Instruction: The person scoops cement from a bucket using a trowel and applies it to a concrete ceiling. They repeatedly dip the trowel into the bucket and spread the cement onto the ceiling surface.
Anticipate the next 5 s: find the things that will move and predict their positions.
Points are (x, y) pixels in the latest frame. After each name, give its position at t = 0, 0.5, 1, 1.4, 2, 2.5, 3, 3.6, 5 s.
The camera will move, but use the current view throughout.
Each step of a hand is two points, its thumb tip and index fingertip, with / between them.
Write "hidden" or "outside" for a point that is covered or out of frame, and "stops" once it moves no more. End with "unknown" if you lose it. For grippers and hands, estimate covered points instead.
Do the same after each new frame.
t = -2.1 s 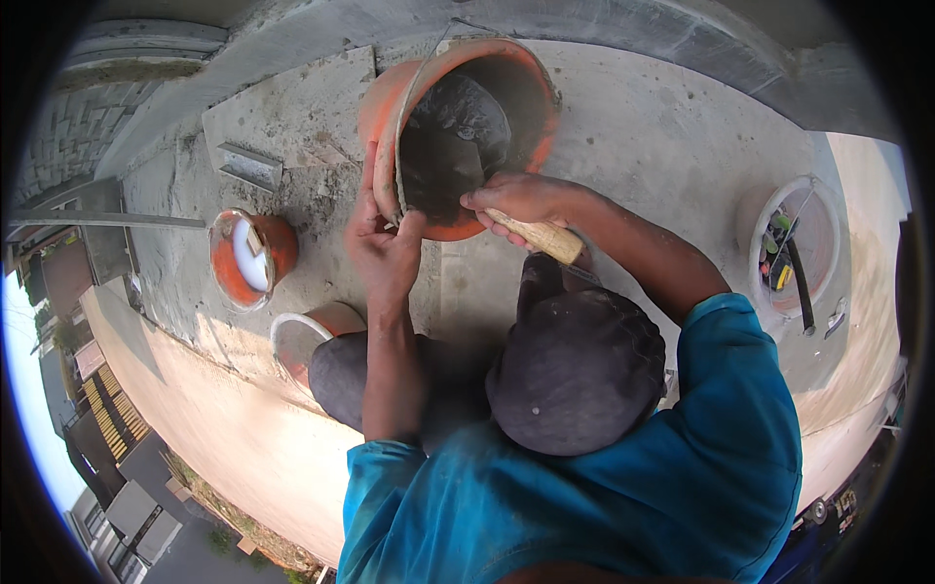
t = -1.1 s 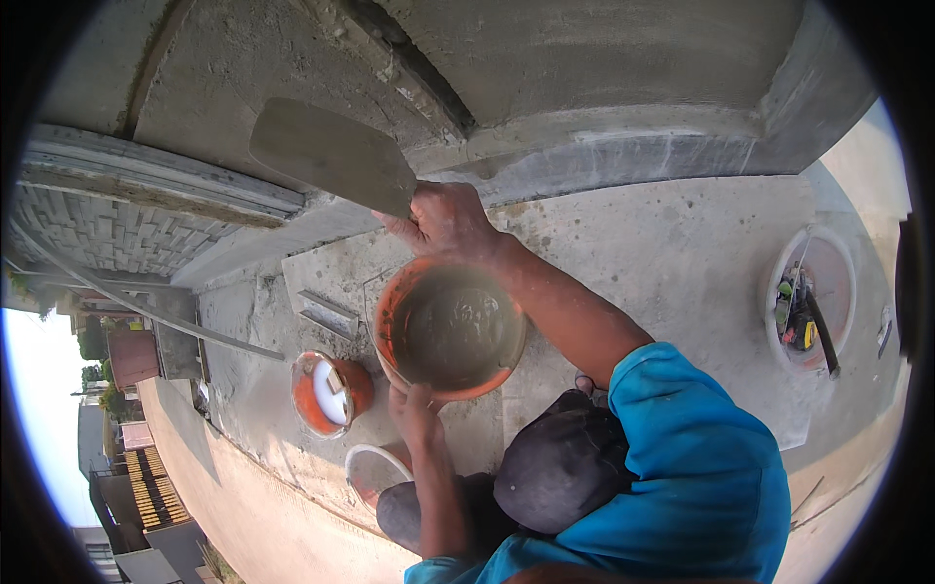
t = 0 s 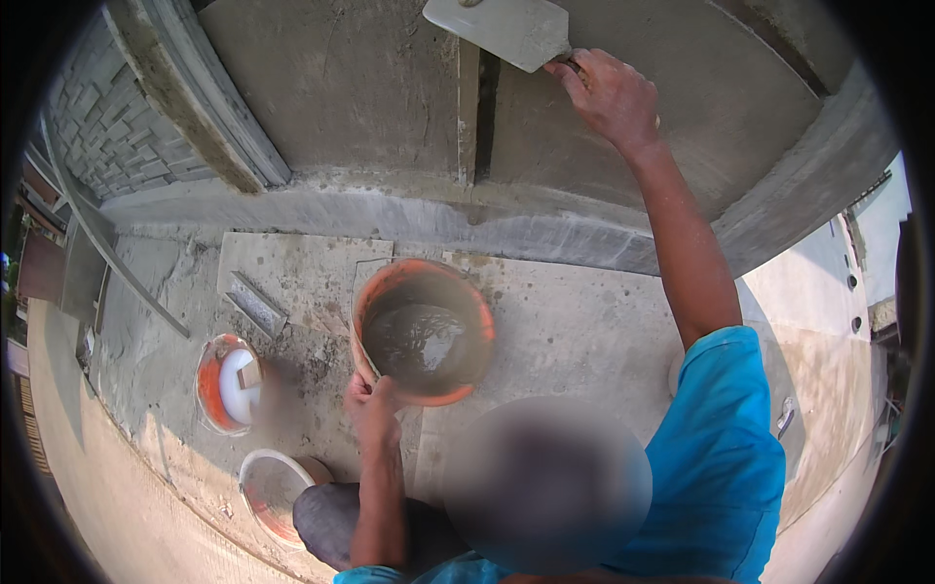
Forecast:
orange bucket of cement: (422, 331) (449, 323) (426, 319) (433, 317) (463, 343) (467, 345) (435, 339) (423, 351) (421, 351)
wooden-handled trowel: (529, 36) (491, 303) (483, 336) (551, 346) (504, 367) (475, 375) (474, 345) (478, 113) (469, 50)
left hand: (388, 379)/(382, 359) (410, 364)/(406, 344) (389, 365)/(383, 348) (394, 359)/(388, 344) (421, 371)/(421, 344) (433, 371)/(429, 335) (389, 378)/(389, 362) (376, 392)/(377, 377) (374, 386)/(374, 373)
right hand: (556, 74)/(575, 75) (524, 304)/(530, 287) (516, 356)/(519, 341) (587, 372)/(586, 357) (535, 351)/(538, 347) (490, 369)/(494, 369) (502, 359)/(490, 379) (490, 159)/(505, 144) (494, 94)/(504, 82)

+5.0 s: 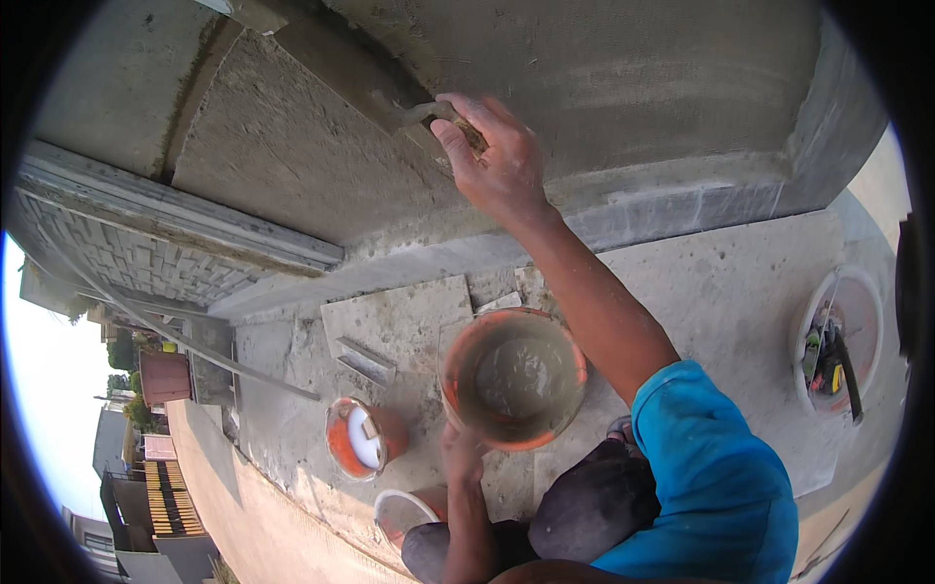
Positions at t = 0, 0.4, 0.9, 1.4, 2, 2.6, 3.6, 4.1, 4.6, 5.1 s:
orange bucket of cement: (514, 378) (518, 373) (529, 372) (546, 374) (512, 377) (499, 396) (504, 390) (507, 388) (525, 382) (540, 366)
wooden-handled trowel: (380, 96) (353, 54) (569, 377) (580, 392) (556, 384) (460, 155) (528, 249) (510, 227) (483, 194) (441, 154)
left hand: (471, 423)/(472, 410) (475, 419)/(475, 406) (490, 414)/(488, 398) (514, 409)/(502, 374) (464, 415)/(466, 409) (454, 437)/(456, 426) (460, 426)/(462, 416) (466, 424)/(466, 415) (484, 421)/(483, 412) (500, 404)/(499, 393)
right hand: (434, 124)/(446, 98) (405, 87)/(423, 60) (603, 353)/(606, 344) (598, 375)/(608, 374) (589, 395)/(584, 409) (499, 192)/(512, 168) (541, 271)/(561, 251) (512, 249)/(541, 230) (479, 217)/(519, 196) (442, 175)/(484, 161)

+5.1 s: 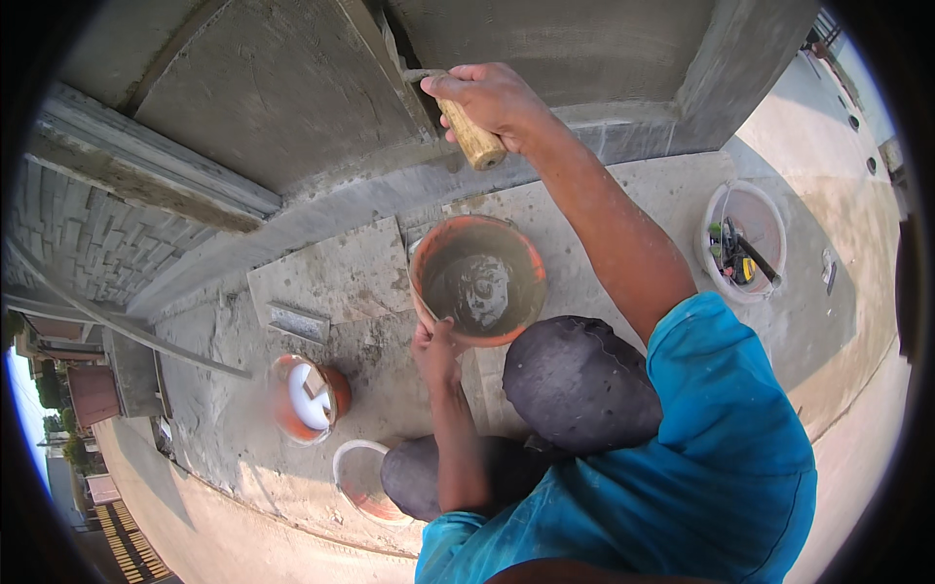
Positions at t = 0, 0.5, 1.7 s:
orange bucket of cement: (478, 280) (478, 278) (459, 272)
wooden-handled trowel: (416, 77) (390, 29) (510, 157)
left hand: (446, 321)/(443, 312) (449, 315)/(446, 307) (428, 313)/(426, 304)
right hand: (423, 86)/(442, 89) (385, 26)/(411, 42) (555, 170)/(559, 147)

